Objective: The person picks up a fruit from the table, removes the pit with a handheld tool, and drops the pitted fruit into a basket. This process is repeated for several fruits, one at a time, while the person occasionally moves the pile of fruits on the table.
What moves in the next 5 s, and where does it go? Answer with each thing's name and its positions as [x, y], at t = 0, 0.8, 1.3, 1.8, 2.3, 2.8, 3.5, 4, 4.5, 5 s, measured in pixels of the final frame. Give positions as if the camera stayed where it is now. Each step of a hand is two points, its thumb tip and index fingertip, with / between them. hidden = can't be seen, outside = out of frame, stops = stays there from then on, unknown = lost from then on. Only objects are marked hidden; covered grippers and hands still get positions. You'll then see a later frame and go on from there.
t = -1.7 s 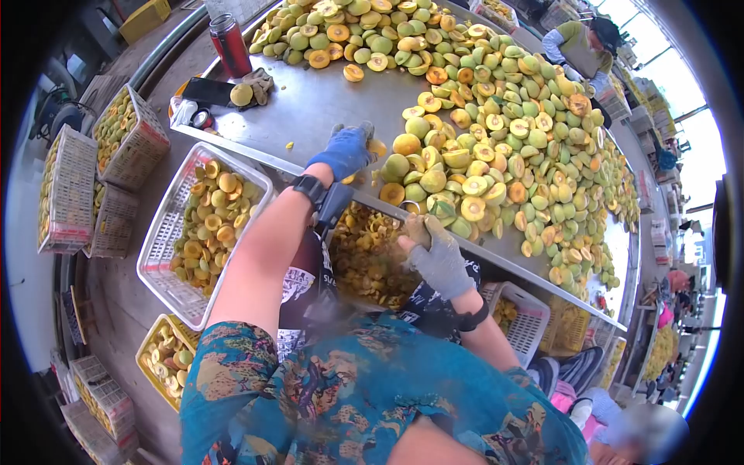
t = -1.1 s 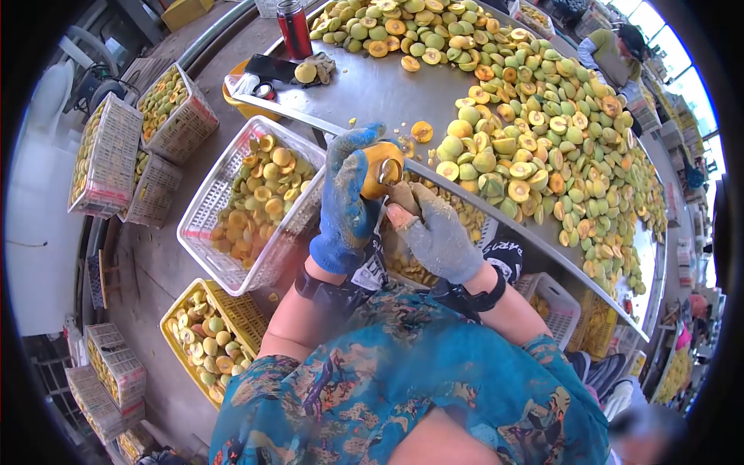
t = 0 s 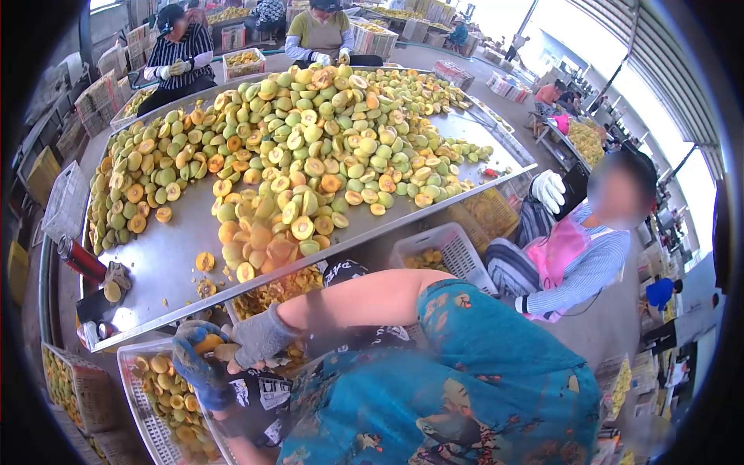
pitting tool with metal loop: [227, 351] [268, 319] [304, 309] [282, 308] [287, 301] [266, 293] [251, 349] [265, 343] [280, 311] [296, 294]
orange-fleshed peach half: [209, 344] [248, 302] [276, 278] [234, 296] hidden hidden hidden hidden hidden hidden
orange-fleshed peach half: [205, 262] [205, 262] [205, 262] [205, 262] [205, 262] [218, 277] [221, 354] [244, 338] [205, 321] hidden
left hand: [177, 340]/[196, 333] [211, 282]/[237, 288] [244, 262]/[270, 260] [234, 292]/[228, 283] [196, 262]/[181, 255] [221, 269]/[216, 253] [180, 360]/[217, 328] [206, 314]/[250, 318] [204, 317]/[192, 301] [236, 259]/[228, 238]
right hand: [233, 368]/[247, 361] [264, 337]/[269, 342] [309, 319]/[302, 311] [287, 322]/[290, 307] [289, 315]/[292, 304] [267, 314]/[266, 291] [254, 366]/[246, 350] [276, 361]/[278, 364] [286, 330]/[281, 317] [297, 308]/[295, 295]

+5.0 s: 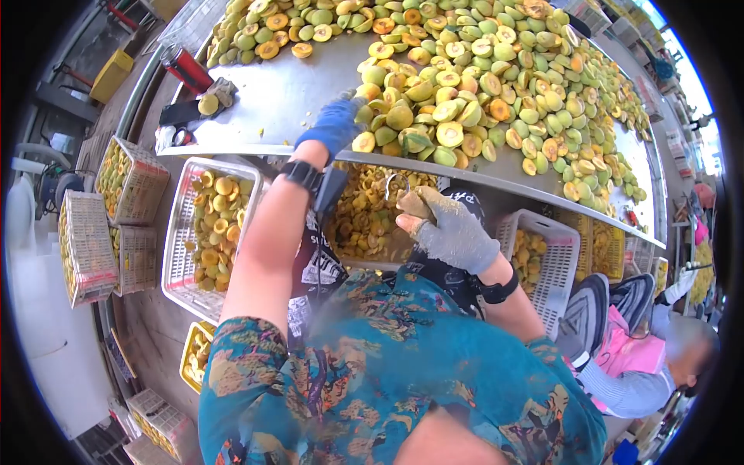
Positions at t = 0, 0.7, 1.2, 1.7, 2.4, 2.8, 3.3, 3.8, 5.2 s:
pitting tool with metal loop: [410, 202] [354, 180] [341, 198] [379, 195] [403, 208] [407, 202] [460, 178] [453, 155] [362, 217]
yellow peach half: hidden [335, 160] [325, 173] [367, 170] [389, 131] hidden hidden hidden hidden
orange-fleshed peach half: hidden hidden hidden hidden hidden hidden [373, 97] [340, 84] [364, 185]
left hand: [362, 125]/[365, 100] [298, 140]/[342, 139] [279, 145]/[329, 151] [351, 117]/[378, 152] [360, 96]/[408, 108] [223, 144]/[209, 138] [383, 86]/[357, 82] [341, 81]/[348, 76] [355, 150]/[389, 170]
right hand: [402, 220]/[408, 202] [347, 196]/[359, 173] [336, 217]/[333, 203] [372, 223]/[370, 224] [397, 222]/[399, 207] [412, 209]/[399, 215] [471, 179]/[441, 194] [440, 163]/[439, 159] [352, 232]/[359, 237]

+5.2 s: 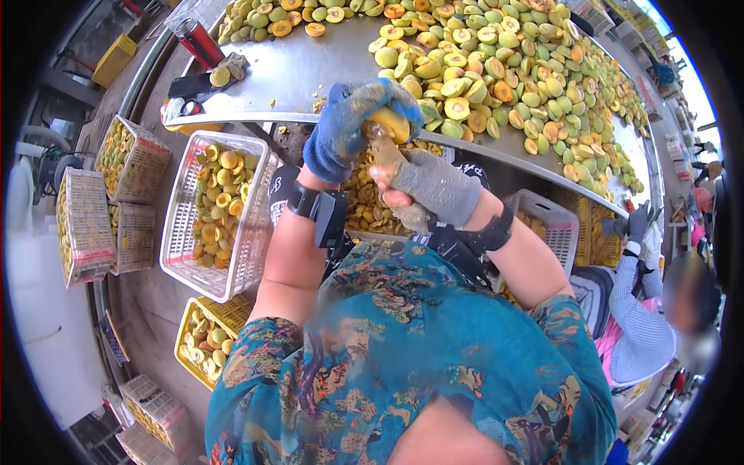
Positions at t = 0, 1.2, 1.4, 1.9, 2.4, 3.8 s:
pitting tool with metal loop: [386, 155] [398, 148] [400, 163] [416, 162] [403, 132] [392, 148]
orange-fleshed peach half: [389, 123] [348, 145] hidden hidden hidden hidden
orange-fleshed peach half: hidden hidden hidden hidden [342, 75] [386, 123]
left hand: [385, 88]/[412, 114] [337, 115]/[330, 109] [237, 111]/[210, 93] [374, 99]/[366, 88] [325, 74]/[352, 60] [383, 101]/[394, 101]
right hand: [377, 166]/[381, 176] [399, 159]/[405, 153] [399, 175]/[407, 164] [409, 183]/[416, 169] [397, 146]/[402, 132] [385, 161]/[386, 162]

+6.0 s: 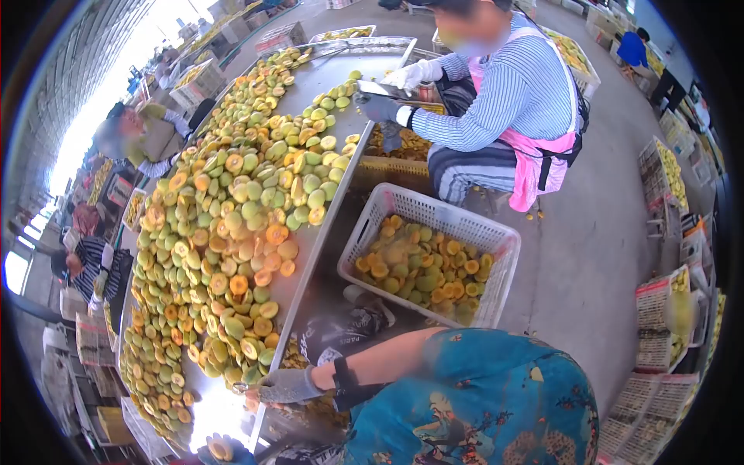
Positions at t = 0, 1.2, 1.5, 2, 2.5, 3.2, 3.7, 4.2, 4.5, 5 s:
pitting tool with metal loop: [249, 389] [252, 394] [240, 439] [254, 460] [274, 443] [252, 419] outside [260, 459] [261, 458] outside
orange-fleshed peach half: [220, 448] [219, 412] [236, 450] [260, 463] hidden hidden hidden hidden hidden hidden
yellow-green peach half: [248, 409] [248, 409] [248, 409] [248, 409] [248, 409] [226, 417] [239, 462] [246, 461] [243, 456] [231, 448]
left hand: [202, 454]/[209, 440] [197, 426]/[204, 404] [218, 462]/[220, 442] outside outside [222, 416]/[223, 414] outside/[224, 458] [228, 464]/[234, 455] [227, 459]/[241, 451] [218, 456]/[217, 438]
right hand: [249, 396]/[271, 406] [258, 411]/[249, 398] [248, 449]/[235, 434] [263, 463]/[249, 453] [278, 450]/[274, 436] [258, 432]/[251, 414] outside/[252, 463] outside/[269, 459] outside/[278, 463] outside

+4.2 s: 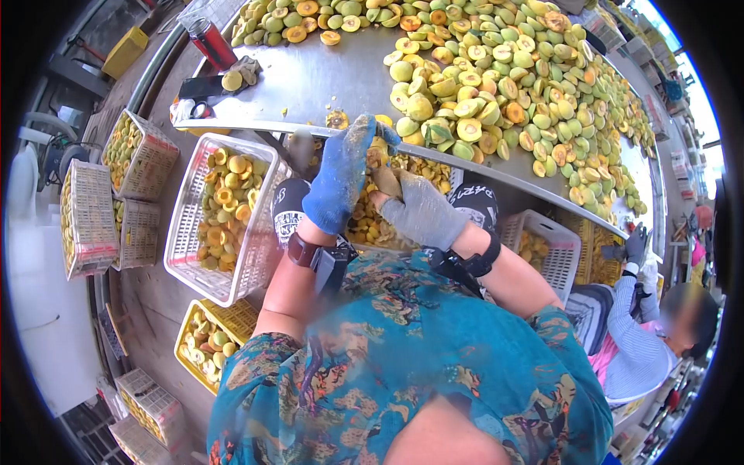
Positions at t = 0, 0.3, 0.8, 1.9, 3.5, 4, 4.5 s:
pitting tool with metal loop: [385, 178] [394, 182] [412, 206] [418, 145] [454, 174] [444, 182] [418, 180]
yellow-green peach half: [375, 155] [392, 152] [380, 125] [379, 147] hidden hidden hidden
orange-fleshed peach half: [384, 122] [384, 122] [384, 122] [384, 122] hidden [405, 125] [405, 159]
left hand: [370, 128]/[388, 136] [395, 131]/[405, 151] [365, 104]/[391, 102] [382, 145]/[387, 128] [387, 134]/[382, 124] [375, 97]/[413, 96] [373, 126]/[411, 130]
right hand: [374, 196]/[380, 188] [383, 198]/[386, 205] [433, 191]/[392, 219] [405, 159]/[406, 155] [445, 190]/[451, 180] [435, 195]/[443, 176] [408, 192]/[426, 172]

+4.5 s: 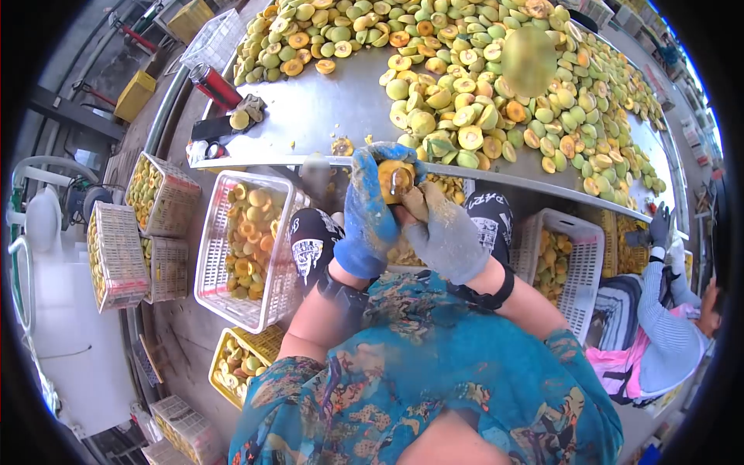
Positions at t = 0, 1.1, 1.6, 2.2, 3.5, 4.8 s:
pitting tool with metal loop: [410, 199] [416, 202] [414, 198] [421, 174] [411, 167] [412, 208]
orange-fleshed peach half: [395, 180] [373, 180] [347, 168] [357, 178] hidden hidden
yellow peach half: hidden hidden hidden hidden [384, 142] [394, 198]
left hand: [357, 155]/[396, 153] [371, 174]/[368, 157] [329, 151]/[353, 147] [347, 175]/[346, 161] [400, 144]/[386, 120] [377, 159]/[404, 181]
right hand: [402, 212]/[418, 190] [411, 220]/[405, 212] [408, 218]/[411, 204] [410, 187]/[406, 182] [402, 183]/[410, 161] [413, 225]/[425, 206]

